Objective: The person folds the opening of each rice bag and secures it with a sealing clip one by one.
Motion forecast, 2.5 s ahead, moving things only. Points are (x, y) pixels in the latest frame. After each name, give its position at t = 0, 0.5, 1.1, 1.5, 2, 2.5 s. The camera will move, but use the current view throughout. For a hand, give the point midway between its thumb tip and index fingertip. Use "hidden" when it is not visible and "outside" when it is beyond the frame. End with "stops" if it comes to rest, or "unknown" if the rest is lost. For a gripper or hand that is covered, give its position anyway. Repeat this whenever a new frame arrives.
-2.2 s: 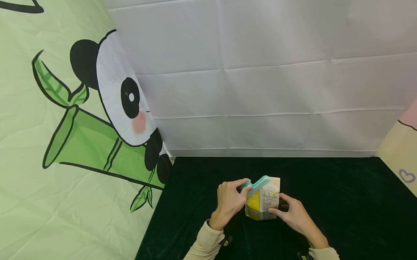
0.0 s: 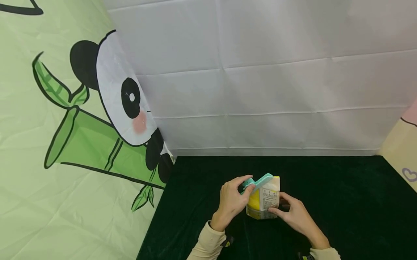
left hand: (247, 180) (245, 180) (242, 181) (237, 182) (232, 184) (228, 184)
right hand: (264, 201) (264, 200) (265, 199) (266, 198) (271, 195) (278, 193)

